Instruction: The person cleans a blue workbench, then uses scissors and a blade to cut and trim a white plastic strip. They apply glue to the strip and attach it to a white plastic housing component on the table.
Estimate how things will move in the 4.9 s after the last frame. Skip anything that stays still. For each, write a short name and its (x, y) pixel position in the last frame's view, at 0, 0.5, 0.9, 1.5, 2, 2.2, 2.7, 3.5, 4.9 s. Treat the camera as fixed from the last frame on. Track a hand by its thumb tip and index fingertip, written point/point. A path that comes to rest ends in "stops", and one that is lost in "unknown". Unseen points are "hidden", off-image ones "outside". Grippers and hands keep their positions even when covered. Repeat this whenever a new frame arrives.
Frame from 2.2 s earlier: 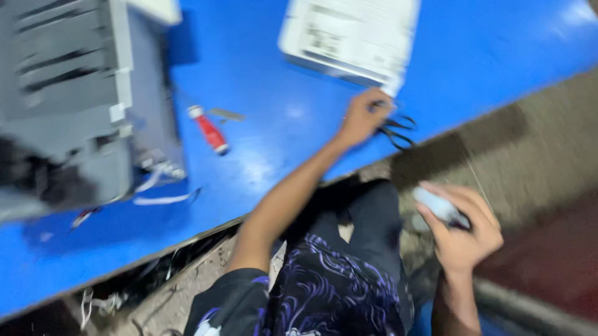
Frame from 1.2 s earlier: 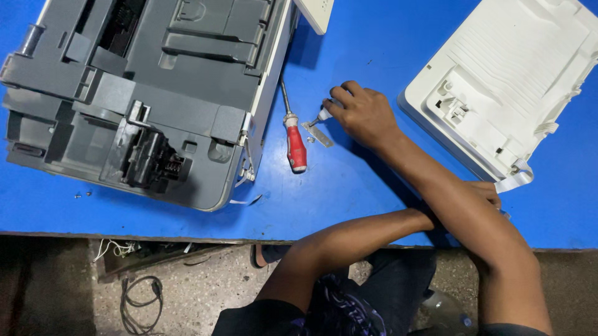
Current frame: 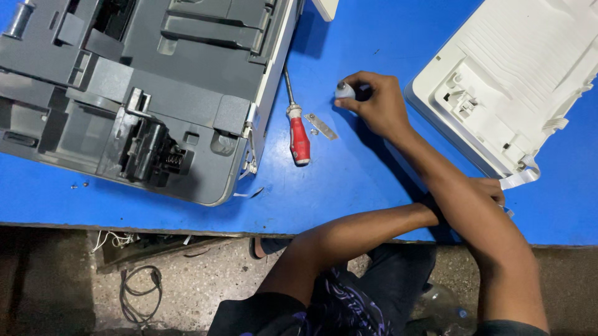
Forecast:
flat metal cutter blade: (321, 126) (321, 126) (321, 127) (320, 125) (318, 125) (319, 124) (329, 123) (567, 248) (539, 224)
white ribbon strip with blue tip: (512, 181) (513, 181) (513, 182) (512, 180) (511, 180) (512, 179) (509, 179) (517, 191) (523, 192)
left hand: (507, 235)/(508, 224) (502, 214)/(502, 204) (501, 211)/(500, 202) (500, 211)/(498, 202) (498, 212)/(495, 204) (497, 211)/(494, 203) (501, 208)/(501, 199) (511, 212)/(508, 209) (517, 212)/(512, 210)
right hand: (335, 104)/(341, 87) (353, 118)/(361, 89) (330, 144)/(339, 135) (329, 142)/(338, 134) (330, 139)/(338, 133) (332, 136)/(336, 131) (341, 135)/(341, 133) (585, 259)/(581, 249) (538, 241)/(541, 237)

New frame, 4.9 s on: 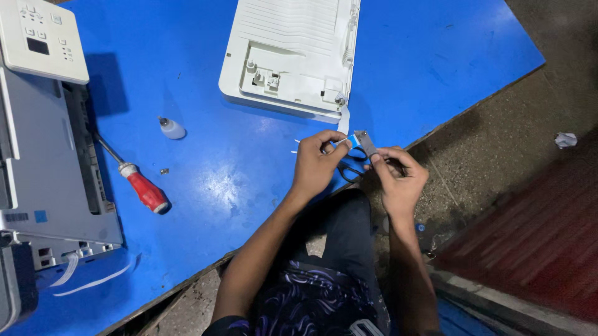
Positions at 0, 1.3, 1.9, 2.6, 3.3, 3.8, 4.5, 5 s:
flat metal cutter blade: (366, 144) (361, 144) (361, 145) (383, 133) (377, 139) stops
left hand: (348, 143)/(348, 143) (349, 141)/(352, 142) (350, 143)/(351, 143) (348, 144)/(350, 144) (349, 139)/(349, 136) stops
right hand: (377, 155)/(378, 151) (370, 156)/(372, 152) (372, 155)/(374, 149) (387, 143)/(380, 139) (380, 146)/(372, 142) (378, 147)/(369, 140) (377, 148)/(369, 144) (377, 149)/(369, 146)

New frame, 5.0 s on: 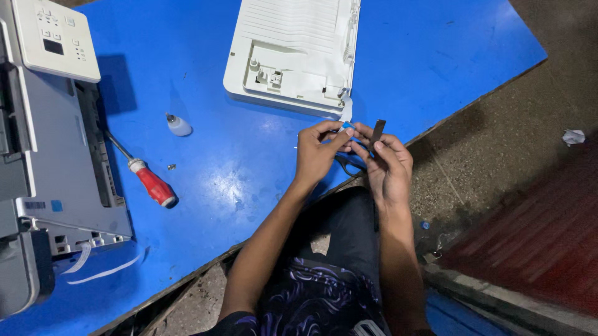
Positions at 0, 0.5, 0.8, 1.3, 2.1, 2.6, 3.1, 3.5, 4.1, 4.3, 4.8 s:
flat metal cutter blade: (377, 134) (381, 137) (385, 138) (385, 137) (387, 138) (377, 115) stops
right hand: (378, 143)/(370, 139) (381, 146)/(375, 141) (383, 148)/(379, 143) (385, 148)/(380, 142) (386, 148)/(382, 141) (381, 118)/(383, 112) (359, 134)/(362, 118) (360, 131)/(363, 118) (359, 131)/(366, 119) (360, 133)/(367, 121) (361, 135)/(369, 121)

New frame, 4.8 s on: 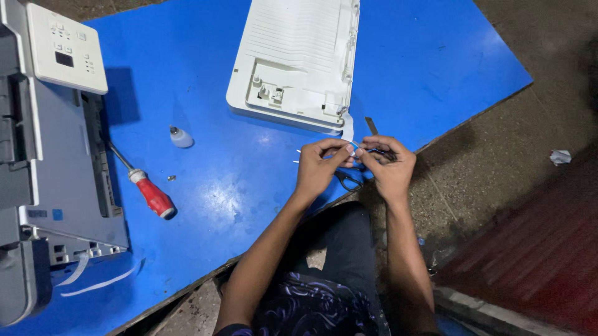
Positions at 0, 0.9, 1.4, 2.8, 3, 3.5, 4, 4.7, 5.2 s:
left hand: (348, 147)/(353, 145) (348, 148)/(352, 145) (349, 149)/(352, 147) (350, 150)/(353, 147) (351, 151)/(356, 149) (352, 152)/(355, 150) (354, 154)/(356, 152) stops

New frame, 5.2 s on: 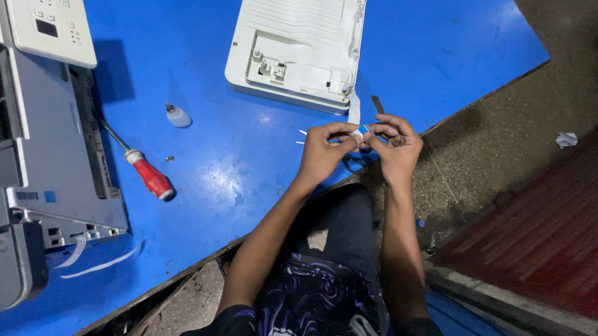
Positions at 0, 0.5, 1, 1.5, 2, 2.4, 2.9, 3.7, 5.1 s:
left hand: (358, 137)/(362, 130) (354, 130)/(357, 129) (354, 129)/(357, 126) (355, 130)/(357, 126) (355, 127)/(357, 121) (352, 129)/(350, 112) (355, 134)/(352, 114) (360, 142)/(359, 126) (356, 131)/(356, 120)

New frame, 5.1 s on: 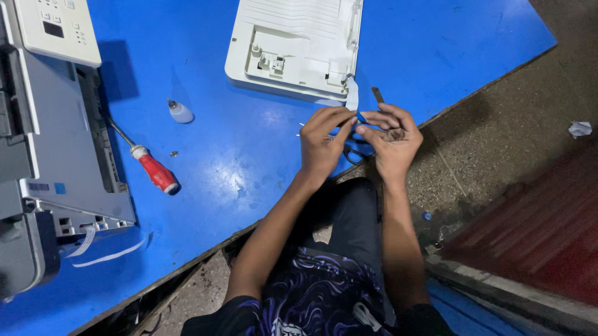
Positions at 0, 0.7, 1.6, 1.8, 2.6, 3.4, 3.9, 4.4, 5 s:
white ribbon strip with blue tip: (352, 100) (350, 101) (352, 99) (352, 99) (350, 99) (349, 107) (347, 121) stops
left hand: (353, 120)/(353, 109) (350, 117)/(352, 108) (350, 119)/(352, 108) (349, 119)/(353, 109) (345, 117)/(347, 108) (348, 130)/(348, 118) (346, 143)/(342, 129) (345, 142)/(342, 128) (345, 132)/(346, 124)
right hand: (361, 128)/(381, 105) (365, 123)/(379, 101) (358, 123)/(383, 96) (358, 124)/(383, 97) (354, 123)/(376, 98) (362, 130)/(364, 125) (353, 147)/(353, 143) (355, 146)/(362, 135) (354, 158)/(357, 145)

